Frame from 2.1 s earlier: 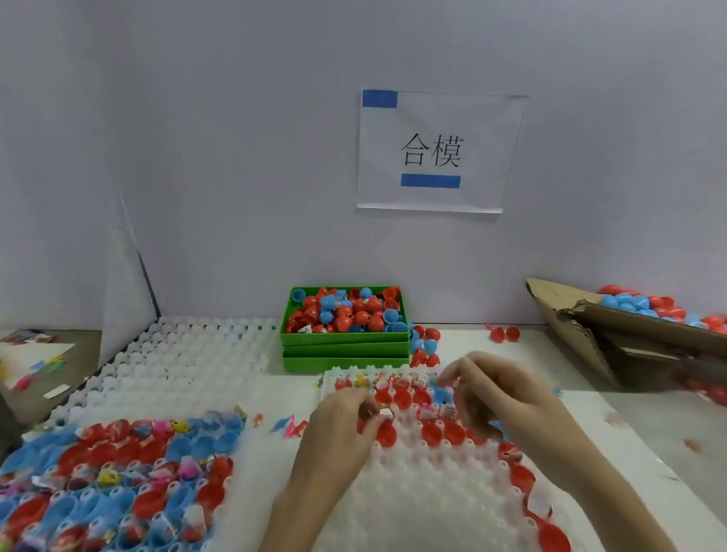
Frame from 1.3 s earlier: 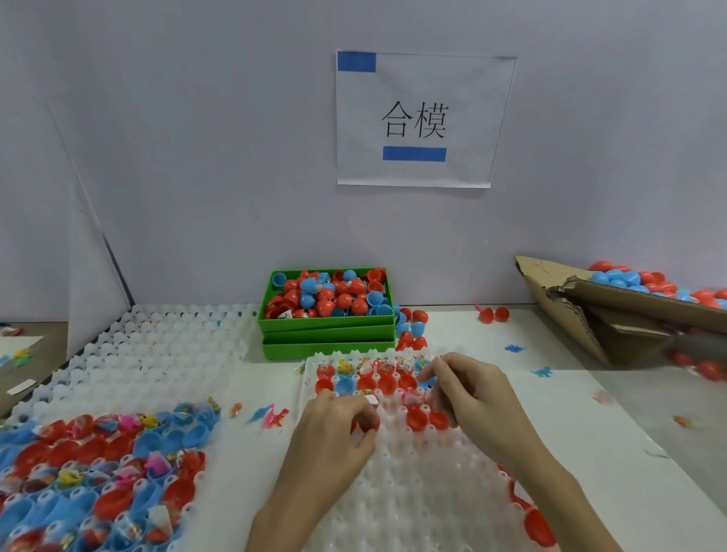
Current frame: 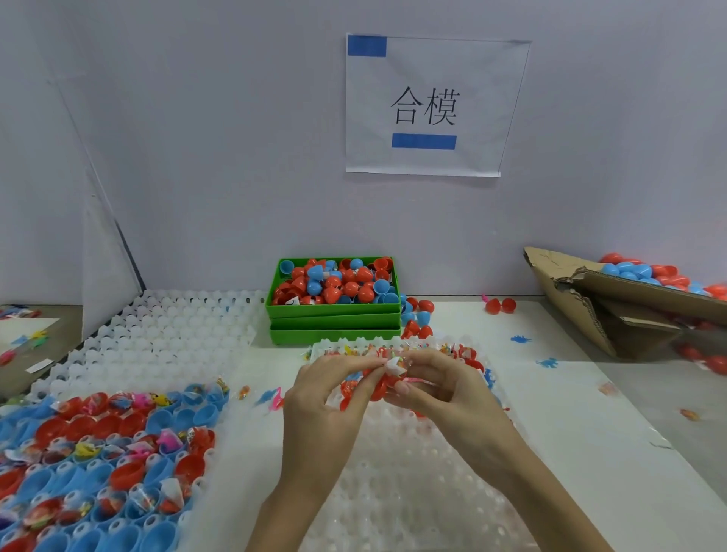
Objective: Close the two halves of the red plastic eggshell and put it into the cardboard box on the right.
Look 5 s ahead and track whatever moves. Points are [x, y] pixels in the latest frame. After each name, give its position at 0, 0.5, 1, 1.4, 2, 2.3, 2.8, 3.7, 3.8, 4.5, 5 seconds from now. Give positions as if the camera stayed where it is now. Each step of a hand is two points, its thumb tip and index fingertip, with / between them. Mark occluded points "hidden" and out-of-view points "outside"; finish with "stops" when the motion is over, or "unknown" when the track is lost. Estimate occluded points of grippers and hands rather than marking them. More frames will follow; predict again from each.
red plastic eggshell: [385, 379] [384, 374] [402, 364] [399, 365] [388, 377] [384, 374] [384, 370] [388, 366] [388, 366] [380, 372] [390, 364]
left hand: [381, 375]/[383, 356] [340, 354]/[339, 347] [349, 388]/[352, 381] [344, 375]/[341, 355] [396, 383]/[398, 365] [393, 376]/[391, 360] [395, 377]/[383, 354] [384, 374]/[381, 342] [384, 372]/[381, 344] [378, 378]/[379, 371] [388, 384]/[384, 345]
right hand: [397, 384]/[393, 358] [398, 380]/[399, 355] [414, 366]/[420, 346] [411, 367]/[417, 345] [392, 388]/[399, 359] [394, 381]/[400, 354] [395, 383]/[391, 363] [398, 381]/[389, 359] [395, 382]/[388, 355] [388, 389]/[386, 354] [398, 379]/[393, 345]

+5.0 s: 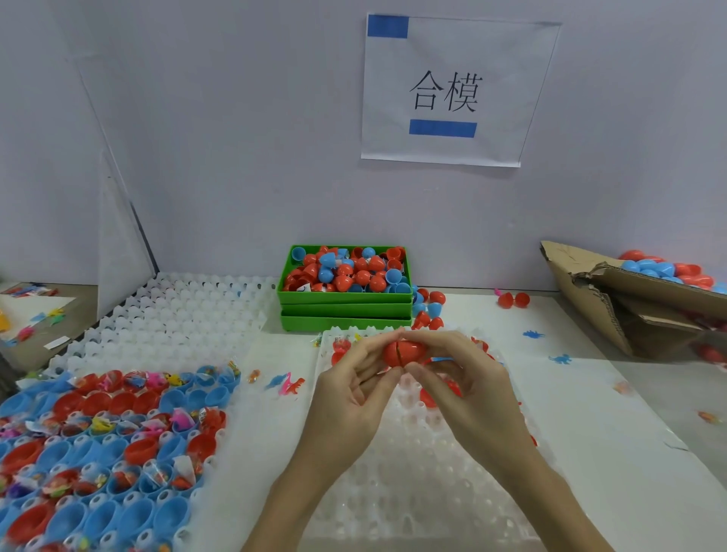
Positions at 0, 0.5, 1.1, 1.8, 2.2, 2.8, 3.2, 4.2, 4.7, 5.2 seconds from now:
left hand: [400, 373]/[397, 333] [394, 366]/[395, 324] [402, 378]/[401, 335] [409, 361]/[407, 327] [418, 370]/[407, 327] [419, 372]/[404, 328] [406, 373]/[392, 329] [404, 371]/[396, 326] [410, 368]/[396, 316] [406, 366]/[400, 326]
right hand: [411, 368]/[407, 334] [414, 365]/[412, 328] [394, 378]/[411, 332] [415, 361]/[394, 331] [415, 360]/[382, 333] [415, 350]/[374, 341] [412, 352]/[393, 338] [416, 361]/[411, 331] [416, 348]/[395, 329] [417, 355]/[392, 343]

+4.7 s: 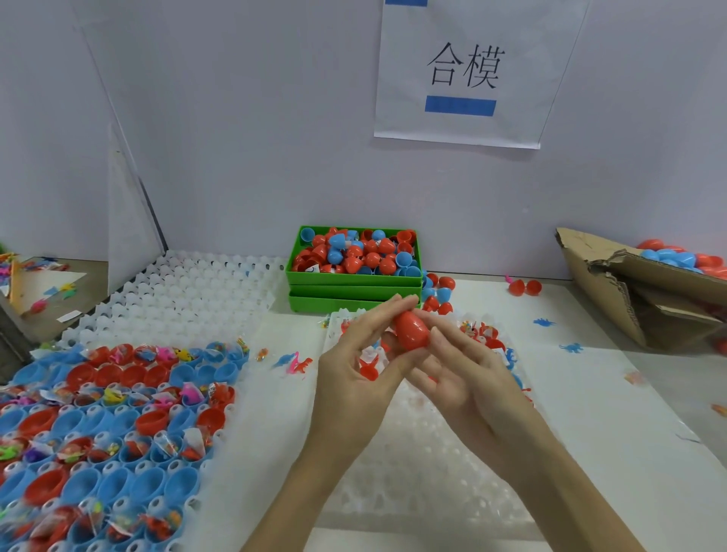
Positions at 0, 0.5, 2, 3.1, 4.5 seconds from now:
left hand: [422, 350]/[409, 297] [418, 347]/[412, 307] [409, 335]/[424, 298] [408, 334]/[423, 329] [373, 358]/[372, 354]
right hand: [428, 329]/[407, 310] [430, 337]/[403, 324] [415, 341]/[409, 309] [410, 355]/[423, 309] [438, 352]/[420, 347]

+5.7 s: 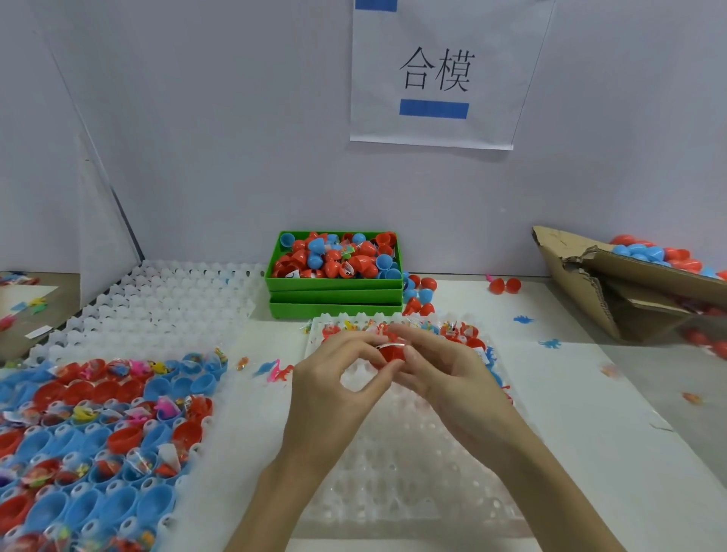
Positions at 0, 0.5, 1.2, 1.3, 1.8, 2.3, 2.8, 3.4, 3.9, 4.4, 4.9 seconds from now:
red plastic eggshell: [391, 348] [381, 359] [379, 344] [382, 340] [380, 344] [375, 341] [384, 343] stops
left hand: [398, 363]/[387, 359] [371, 354]/[378, 343] [382, 349]/[377, 333] [386, 349]/[382, 331] [380, 350]/[381, 333] [373, 345]/[374, 327] [379, 347]/[378, 328] [368, 345]/[376, 322] [360, 337]/[364, 322] [384, 356]/[376, 316] [386, 361]/[374, 327]
right hand: [401, 346]/[389, 325] [392, 362]/[382, 324] [391, 354]/[390, 319] [396, 349]/[396, 315] [394, 355]/[384, 329] [397, 351]/[384, 326] [386, 352]/[392, 326] [385, 353]/[389, 322] [376, 358]/[380, 327] [394, 348]/[392, 321] [395, 357]/[392, 319]

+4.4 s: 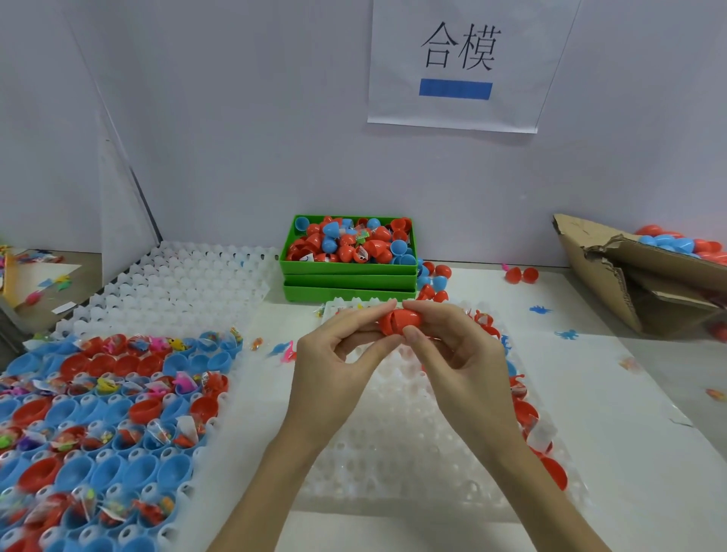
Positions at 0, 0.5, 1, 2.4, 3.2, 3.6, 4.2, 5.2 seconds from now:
red plastic eggshell: [399, 323] [395, 327] [401, 334] [413, 339] [397, 325] [407, 338] [406, 332] hidden
left hand: [398, 340]/[391, 299] [400, 345]/[389, 311] [396, 350]/[390, 320] [433, 354]/[402, 285] [404, 326]/[410, 306] [399, 322]/[402, 317] [386, 318]/[405, 325] [384, 338]/[395, 354]
right hand: [408, 331]/[407, 304] [409, 340]/[407, 303] [380, 348]/[393, 318] [409, 328]/[366, 318] [413, 324]/[378, 318] [388, 351]/[405, 308] [392, 349]/[397, 311] [548, 241]/[539, 240]

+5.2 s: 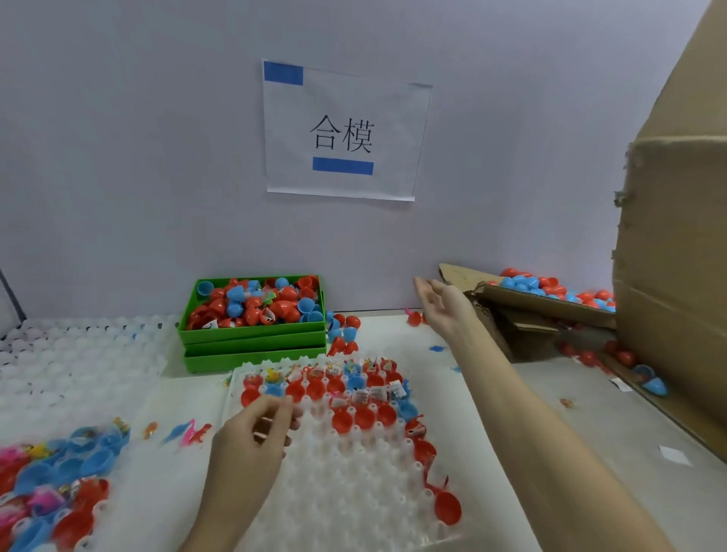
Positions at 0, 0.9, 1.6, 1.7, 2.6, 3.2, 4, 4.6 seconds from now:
red plastic eggshell: [341, 415] [329, 419] [315, 389] [318, 391] [309, 398] [315, 395] [308, 390] [301, 399]
left hand: [290, 401]/[301, 416] [341, 434]/[330, 433] [307, 400]/[299, 370] [312, 403]/[308, 371] [304, 401]/[299, 380] [307, 396]/[304, 373] [292, 393]/[301, 361] [288, 390]/[291, 368]
right hand: [432, 289]/[427, 288] [379, 376]/[359, 373] [329, 408]/[322, 382] [325, 410]/[318, 382] [314, 409]/[304, 382] [312, 405]/[315, 381] [311, 405]/[311, 370] [305, 412]/[307, 375]

